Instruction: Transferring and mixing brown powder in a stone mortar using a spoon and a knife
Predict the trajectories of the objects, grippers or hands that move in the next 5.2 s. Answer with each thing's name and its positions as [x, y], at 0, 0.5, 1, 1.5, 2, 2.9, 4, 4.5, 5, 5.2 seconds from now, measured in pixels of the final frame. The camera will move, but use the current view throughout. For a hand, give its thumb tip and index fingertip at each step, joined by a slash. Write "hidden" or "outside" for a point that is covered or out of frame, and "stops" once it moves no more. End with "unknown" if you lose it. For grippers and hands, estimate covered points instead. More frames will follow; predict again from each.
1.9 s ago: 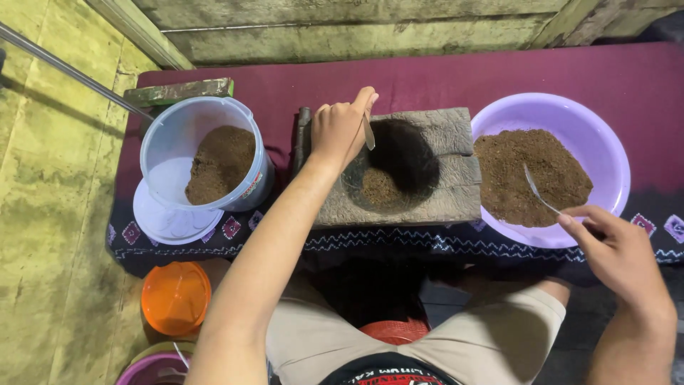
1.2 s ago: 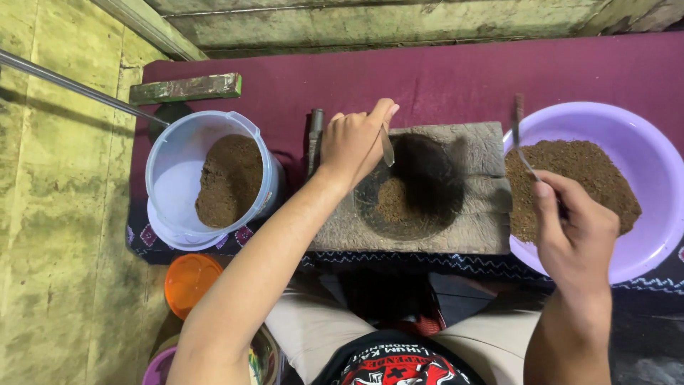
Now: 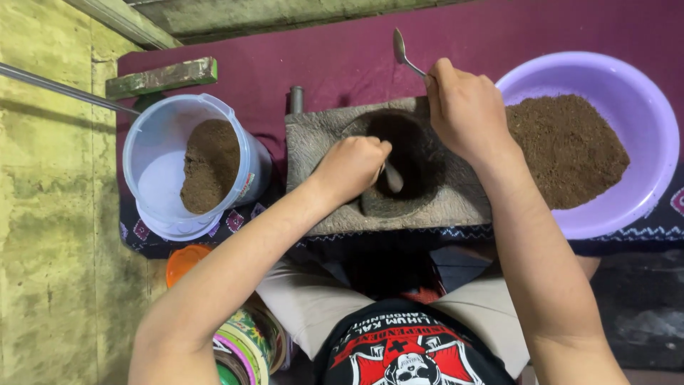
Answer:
flat knife-like metal utensil: [390, 174] [377, 207] [379, 202] [381, 199] [375, 207] stops
left hand: [372, 153]/[374, 154] [364, 181]/[377, 177] [368, 175]/[382, 171] [372, 173]/[379, 167] [364, 182]/[380, 178] [361, 180]/[374, 178] [376, 172]/[385, 171] [369, 182]/[385, 183] stops

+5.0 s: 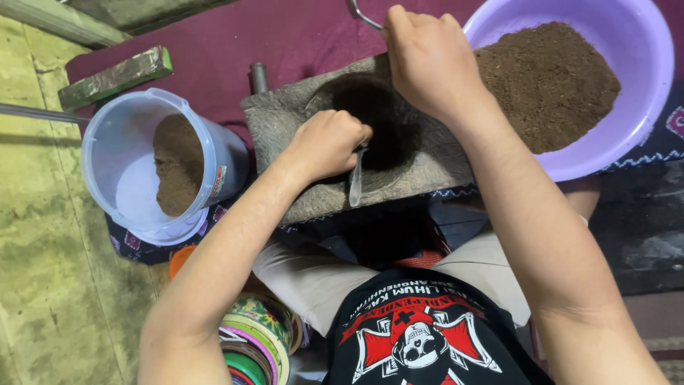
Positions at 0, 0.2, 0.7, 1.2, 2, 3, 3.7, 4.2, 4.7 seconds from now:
metal spoon: [366, 19] [365, 16] [363, 17] [360, 22] [359, 21] [397, 26] [359, 103] [341, 140] [368, 146]
flat knife-like metal utensil: [357, 176] [353, 176] [359, 171] [349, 179] [352, 179] [287, 108] [326, 119] stops
left hand: [344, 148]/[356, 143] [341, 149]/[357, 144] [359, 140]/[359, 136] [345, 155]/[362, 152] [346, 155]/[361, 151] [285, 80]/[289, 45] [314, 72]/[291, 37] [307, 71]/[286, 39] [303, 73]/[288, 49]
right hand: [390, 27]/[399, 41] [390, 26]/[400, 42] [393, 31]/[400, 46] [391, 38]/[396, 47] [391, 37]/[396, 48] [416, 37]/[418, 34] [390, 142]/[365, 120] [378, 129]/[356, 116] [398, 140]/[379, 123]

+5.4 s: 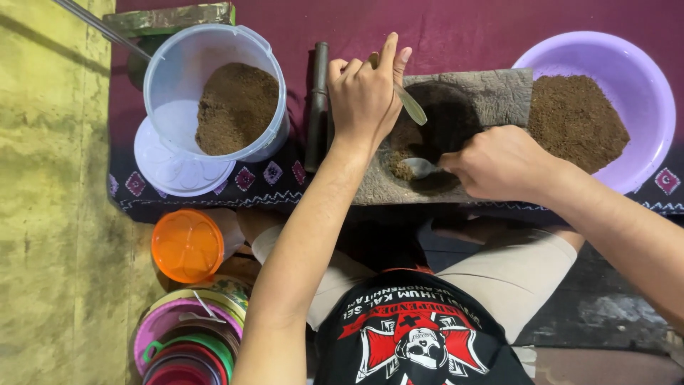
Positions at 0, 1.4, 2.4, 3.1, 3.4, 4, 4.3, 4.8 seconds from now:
metal spoon: [430, 168] [551, 171] [413, 136] [430, 142] [441, 151] [434, 162] [427, 170] [553, 147]
flat knife-like metal utensil: [406, 99] [380, 112] [407, 100] [408, 99] [409, 101] [405, 100] [399, 103] [385, 110]
left hand: [406, 52]/[392, 37] [402, 59]/[402, 45] [405, 52]/[396, 39] [406, 53]/[397, 40] [405, 53]/[397, 40] [404, 52]/[399, 40] [408, 54]/[406, 33] [404, 57]/[406, 49]
right hand: [467, 168]/[448, 164] [560, 186]/[555, 168] [451, 135]/[431, 113] [483, 139]/[447, 119] [483, 148]/[475, 142] [470, 164]/[460, 161] [447, 178]/[450, 169] [571, 171]/[563, 153]

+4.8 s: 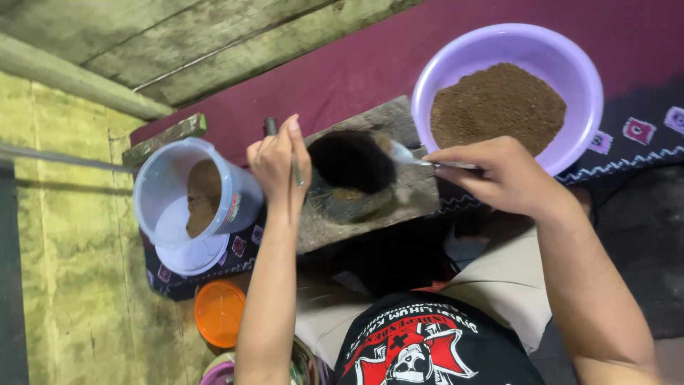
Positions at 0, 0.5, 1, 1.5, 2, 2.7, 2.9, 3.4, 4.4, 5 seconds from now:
metal spoon: [422, 161] [503, 116] [354, 176] [317, 202] [326, 200] [334, 177] [345, 199] [353, 179] [360, 185] [356, 195]
flat knife-like metal utensil: [297, 168] [295, 170] [304, 168] [311, 154] [318, 152] [313, 155] [316, 155] [317, 163] stops
left hand: [293, 126]/[298, 118] [295, 125]/[302, 124] [292, 128]/[295, 126] [294, 127]/[299, 129] [298, 125]/[302, 127] [291, 126]/[303, 141] [292, 126]/[303, 139] [290, 129]/[299, 133] [292, 129]/[297, 128] [291, 131]/[295, 129]
right hand: [446, 177]/[431, 164] [524, 139]/[506, 128] [373, 175]/[367, 166] [322, 202]/[311, 201] [350, 204]/[343, 208] [357, 197]/[340, 185] [377, 219]/[355, 206] [379, 185]/[370, 178] [386, 186]/[378, 177] [379, 197]/[377, 189]

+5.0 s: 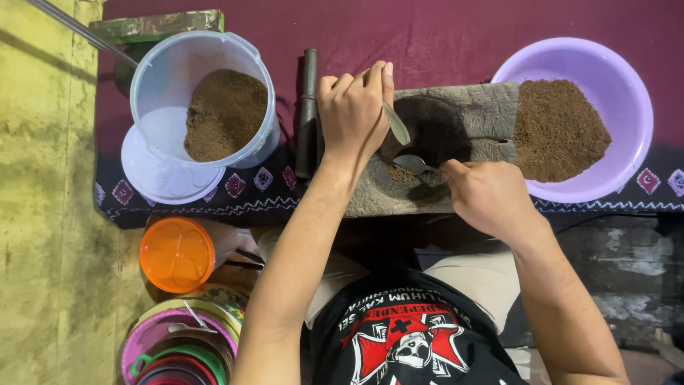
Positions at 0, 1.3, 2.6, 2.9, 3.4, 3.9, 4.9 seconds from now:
metal spoon: [424, 167] [454, 178] [423, 153] [403, 155] [399, 165] [409, 157] [439, 158]
left hand: [386, 68]/[381, 67] [392, 68]/[388, 68] [388, 69]/[383, 68] [386, 66]/[382, 81] stops
right hand: [455, 177]/[451, 167] [494, 173]/[480, 173] [437, 160]/[428, 154] [416, 179]/[406, 165] [423, 198]/[408, 186] [435, 183]/[420, 167] [459, 168]/[454, 162]

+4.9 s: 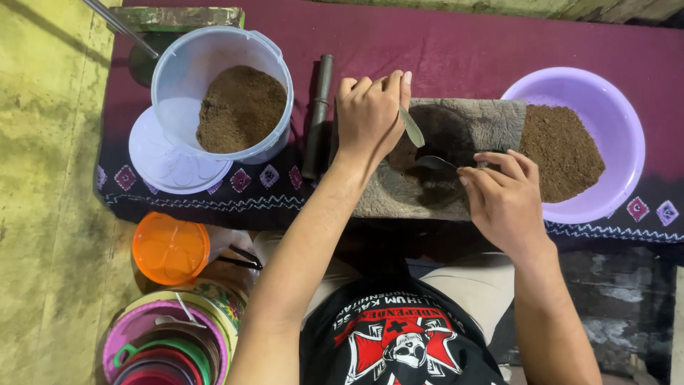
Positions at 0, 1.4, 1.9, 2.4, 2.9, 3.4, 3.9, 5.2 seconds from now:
metal spoon: [449, 166] [419, 194] [589, 179] [530, 169] [478, 168] [439, 168] [442, 191] [433, 193]
flat knife-like metal utensil: [410, 125] [407, 124] [402, 118] [401, 122] [409, 118] [415, 112] [420, 111] [421, 114]
left hand: [405, 76]/[400, 83] [410, 76]/[404, 71] [418, 71]/[407, 89] [411, 75]/[404, 80] [406, 71]/[398, 94] [406, 70]/[399, 97] [404, 69]/[398, 95] [405, 68]/[401, 91]
right hand: [468, 177]/[463, 171] [443, 201]/[439, 201] [631, 205]/[610, 198] [548, 203]/[564, 180] [423, 168]/[428, 165] [430, 149]/[424, 144] [428, 165]/[405, 156] [421, 154]/[406, 136]

